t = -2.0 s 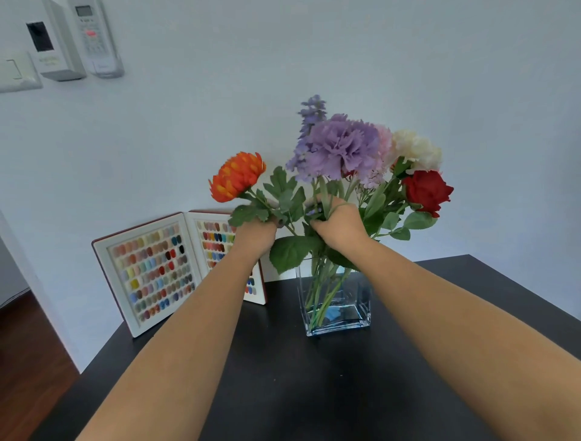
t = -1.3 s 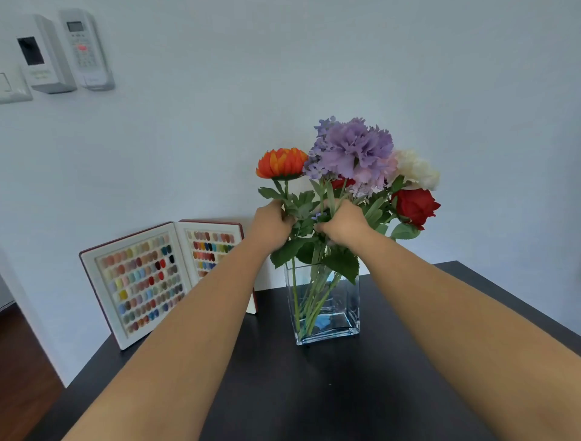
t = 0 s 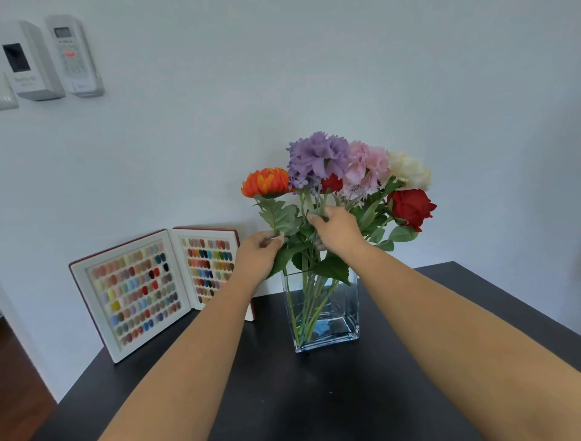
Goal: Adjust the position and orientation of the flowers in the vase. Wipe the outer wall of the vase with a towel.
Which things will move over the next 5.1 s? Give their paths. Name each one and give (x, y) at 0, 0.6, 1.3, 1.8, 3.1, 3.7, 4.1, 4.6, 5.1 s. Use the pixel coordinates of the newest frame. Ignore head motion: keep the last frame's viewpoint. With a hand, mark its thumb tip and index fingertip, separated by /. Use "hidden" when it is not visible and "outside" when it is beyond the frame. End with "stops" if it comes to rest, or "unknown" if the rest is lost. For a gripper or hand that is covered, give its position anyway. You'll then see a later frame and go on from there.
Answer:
orange flower: (266, 183) (265, 186) (257, 188) (250, 197) (261, 194) stops
purple carnation: (320, 159) (322, 157) (303, 156) (276, 155) (272, 151) stops
bunch of pink, red and cream flowers: (366, 198) (366, 198) (338, 202) (322, 197) (341, 208) stops
left hand: (281, 236)/(283, 233) (268, 257)/(255, 240) (300, 252)/(245, 238) (290, 252)/(264, 241) (357, 328)/(364, 323) (544, 405)/(540, 388) outside/(575, 413) outside (549, 336)/(567, 305)
right hand: (310, 216)/(313, 220) (383, 255)/(370, 255) (332, 229)/(344, 218) (335, 225)/(336, 215) (407, 308)/(397, 295) outside outside outside (532, 367)/(559, 329)

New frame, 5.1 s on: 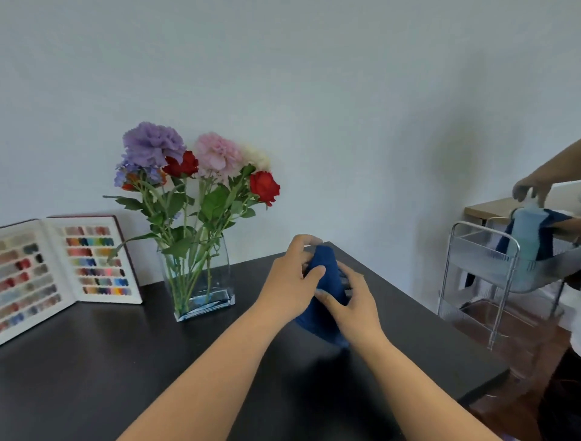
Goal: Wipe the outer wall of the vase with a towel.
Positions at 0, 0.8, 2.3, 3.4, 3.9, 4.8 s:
blue towel: (325, 293) (233, 260) (176, 284) (183, 290) (198, 263) (226, 294)
left hand: (319, 267)/(322, 244) (181, 253)/(175, 226) (147, 281)/(161, 246) (172, 277)/(168, 264) (176, 282)/(175, 269) (175, 279)/(172, 267)
right hand: (316, 291)/(329, 263) (245, 253)/(242, 242) (206, 294)/(187, 281) (200, 308)/(179, 295) (221, 255)/(207, 251) (245, 292)/(230, 286)

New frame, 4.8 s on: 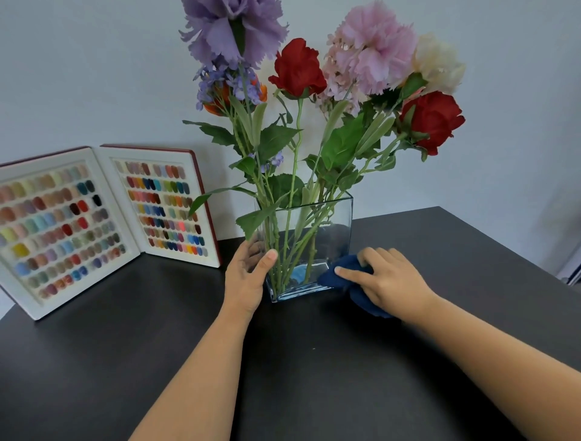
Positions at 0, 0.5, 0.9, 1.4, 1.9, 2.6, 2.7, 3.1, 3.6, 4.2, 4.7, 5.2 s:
blue towel: (354, 284) (342, 269) (323, 280) (312, 281) (347, 280) (353, 231) (345, 234) (345, 269) (309, 272) (314, 254) (308, 294) (295, 278)
left hand: (276, 252)/(266, 231) (273, 240)/(267, 229) (271, 237)/(265, 230) (271, 237)/(265, 230) (271, 236)/(265, 231) (272, 238)/(265, 231) (270, 240)/(264, 232) (270, 239)/(264, 233) (272, 239)/(267, 231) (271, 239)/(267, 230) (276, 252)/(269, 234) (262, 249)/(269, 235)
right hand: (362, 275)/(343, 265) (352, 267)/(330, 253) (324, 299)/(307, 282) (315, 308)/(293, 294) (357, 296)/(337, 285) (361, 210)/(346, 188) (355, 225)/(340, 201) (346, 243)/(329, 234) (310, 259)/(300, 239) (313, 219)/(302, 204) (318, 298)/(303, 283) (294, 240)/(288, 223)

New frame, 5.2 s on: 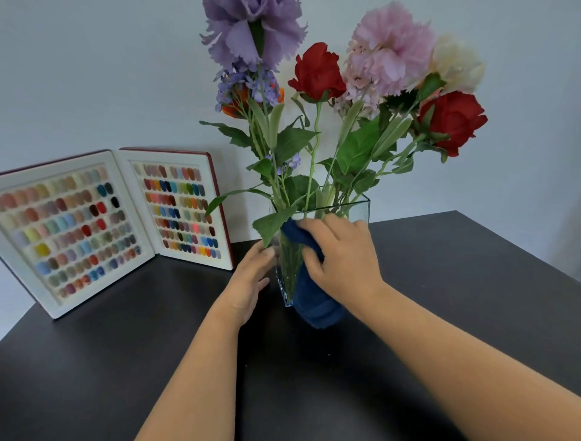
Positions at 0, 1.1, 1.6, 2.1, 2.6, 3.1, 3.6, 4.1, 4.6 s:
blue towel: (310, 282) (347, 318) (359, 311) (373, 304) (372, 264) (391, 306) (392, 329) (322, 268) (334, 282)
left hand: (277, 252)/(284, 238) (283, 254)/(286, 237) (296, 265)/(282, 237) (293, 265)/(282, 236) (294, 266)/(279, 234) (291, 265)/(277, 235) stops
right hand: (310, 243)/(303, 225) (342, 297)/(328, 278) (361, 296)/(348, 276) (373, 286)/(361, 266) (378, 217)/(388, 229) (382, 270)/(388, 274) (373, 294)/(380, 296) (323, 271)/(314, 247) (314, 318)/(300, 306)

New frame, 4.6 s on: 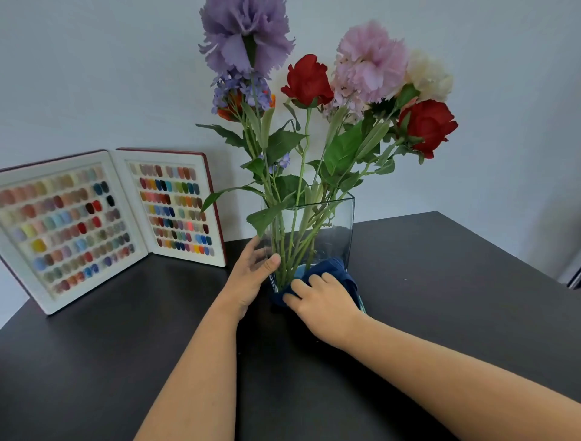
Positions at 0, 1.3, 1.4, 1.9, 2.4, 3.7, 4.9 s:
blue towel: (322, 275) (378, 291) (365, 293) (370, 297) (366, 315) (513, 284) outside
left hand: (282, 257)/(271, 231) (274, 255)/(249, 232) (287, 263)/(269, 242) (353, 267)/(360, 268) (353, 270)/(351, 261) (476, 242)/(471, 247) outside
right hand: (303, 310)/(290, 298) (384, 253)/(380, 236) (379, 254)/(369, 243) (368, 249)/(366, 243) (364, 267)/(350, 267) (555, 255)/(556, 253) outside

